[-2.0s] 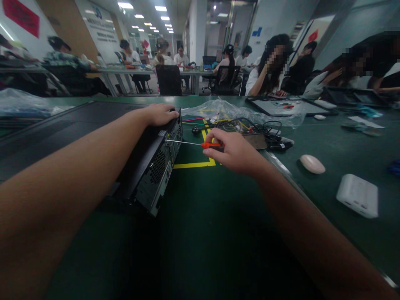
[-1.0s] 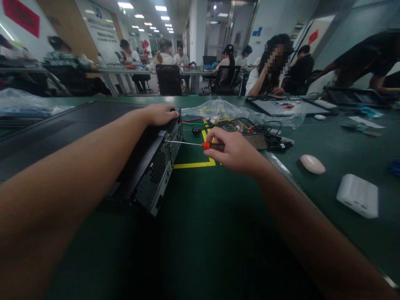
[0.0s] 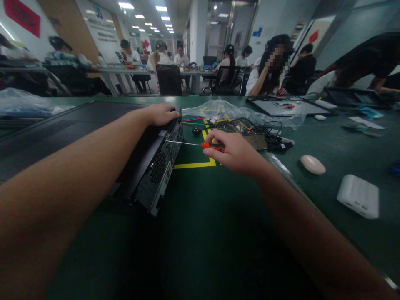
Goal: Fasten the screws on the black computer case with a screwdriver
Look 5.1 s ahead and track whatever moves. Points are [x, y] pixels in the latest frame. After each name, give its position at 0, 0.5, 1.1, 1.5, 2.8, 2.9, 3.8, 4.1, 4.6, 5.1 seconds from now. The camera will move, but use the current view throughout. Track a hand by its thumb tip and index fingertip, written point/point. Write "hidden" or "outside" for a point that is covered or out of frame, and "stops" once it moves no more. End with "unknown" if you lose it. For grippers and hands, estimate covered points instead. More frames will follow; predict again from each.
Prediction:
black computer case: [100, 151] [100, 151] [100, 151] [100, 151] [93, 150] [95, 149] [92, 151] stops

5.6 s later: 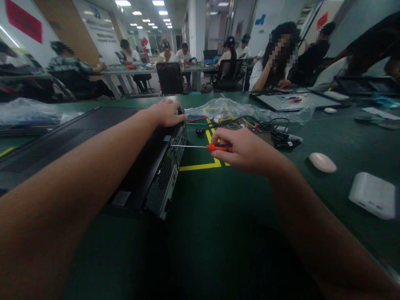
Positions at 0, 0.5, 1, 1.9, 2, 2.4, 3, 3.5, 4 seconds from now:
right hand: [214, 154]/[214, 150] [208, 146]/[209, 150] [211, 154]/[212, 149] stops

